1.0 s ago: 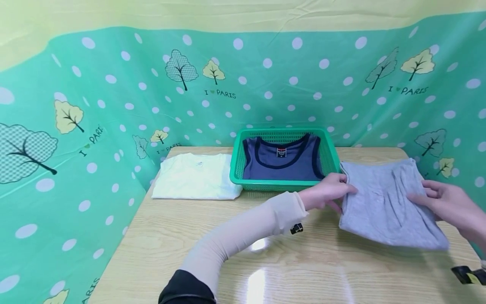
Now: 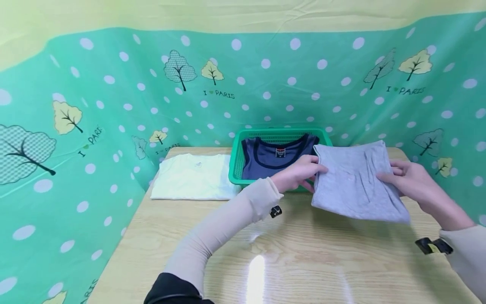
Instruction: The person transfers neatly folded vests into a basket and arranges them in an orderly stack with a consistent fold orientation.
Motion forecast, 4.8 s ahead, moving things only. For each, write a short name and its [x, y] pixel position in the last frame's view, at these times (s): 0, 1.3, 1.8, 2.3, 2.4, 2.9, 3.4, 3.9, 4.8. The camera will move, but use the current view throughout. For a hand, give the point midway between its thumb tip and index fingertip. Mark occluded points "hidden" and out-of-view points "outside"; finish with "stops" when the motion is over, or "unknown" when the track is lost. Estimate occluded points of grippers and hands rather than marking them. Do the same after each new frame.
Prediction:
folded grey vest: [355, 181] [311, 160] [303, 154] [296, 151] [294, 150] [289, 152] [286, 154] [284, 154] [282, 156]
left hand: [327, 171] [287, 150] [279, 146] [272, 142] [271, 141] [267, 141] [263, 146] [259, 148] [255, 152]
right hand: [381, 169] [332, 151] [323, 146] [316, 141] [314, 142] [310, 142] [306, 145] [304, 146] [301, 149]

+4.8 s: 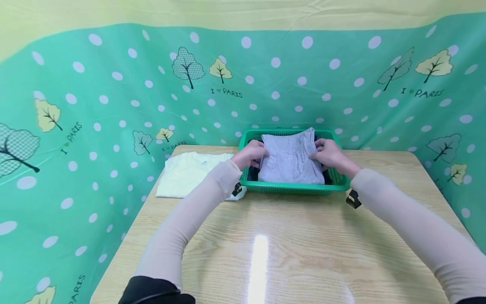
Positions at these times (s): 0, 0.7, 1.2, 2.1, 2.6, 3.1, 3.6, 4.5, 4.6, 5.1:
left hand: [263, 153] [268, 155] [271, 171] [271, 172] [271, 179] [269, 178] [267, 173] [223, 146] [216, 145] [190, 156]
right hand: [310, 151] [312, 157] [309, 169] [308, 173] [307, 182] [307, 179] [297, 166] [242, 197] [238, 202] [234, 205]

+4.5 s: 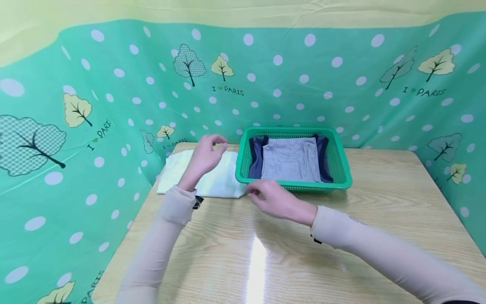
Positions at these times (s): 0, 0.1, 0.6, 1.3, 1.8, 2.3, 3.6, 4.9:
left hand: [224, 144] [217, 143] [191, 154] [173, 170] [165, 175] [162, 180] [162, 183] [160, 185]
right hand: [244, 195] [240, 200] [235, 203] [234, 194] [233, 192] [235, 195] [238, 199] [232, 197]

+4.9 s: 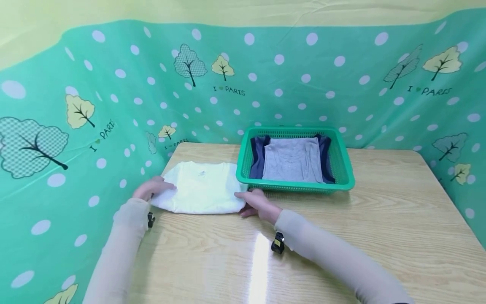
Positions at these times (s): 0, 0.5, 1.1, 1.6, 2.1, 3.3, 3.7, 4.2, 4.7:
folded white vest: [200, 188] [199, 192] [199, 196] [198, 197] [196, 199] [189, 202] [185, 199] [183, 190] [188, 179]
left hand: [161, 186] [162, 189] [161, 195] [163, 190] [160, 191] [156, 186] [149, 182] [151, 177] [154, 166]
right hand: [233, 198] [232, 202] [232, 204] [231, 198] [227, 200] [216, 203] [212, 201] [213, 194] [219, 184]

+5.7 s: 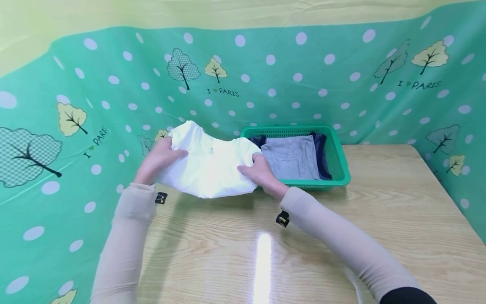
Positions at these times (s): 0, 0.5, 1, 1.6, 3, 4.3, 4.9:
folded white vest: [210, 165] [222, 160] [237, 156] [257, 152] [285, 158] stops
left hand: [179, 150] [193, 146] [207, 141] [223, 138] [249, 146] [257, 153] [255, 170]
right hand: [240, 166] [254, 161] [270, 156] [292, 149] [319, 150] [307, 148] [300, 164]

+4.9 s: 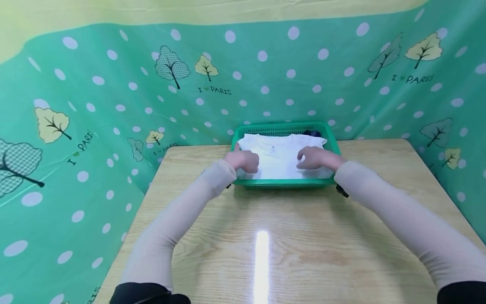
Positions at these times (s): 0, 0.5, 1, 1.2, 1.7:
left hand: [249, 170] [262, 134] [260, 140] [256, 141] [259, 136]
right hand: [295, 162] [301, 140] [298, 141] [295, 143] [303, 136]

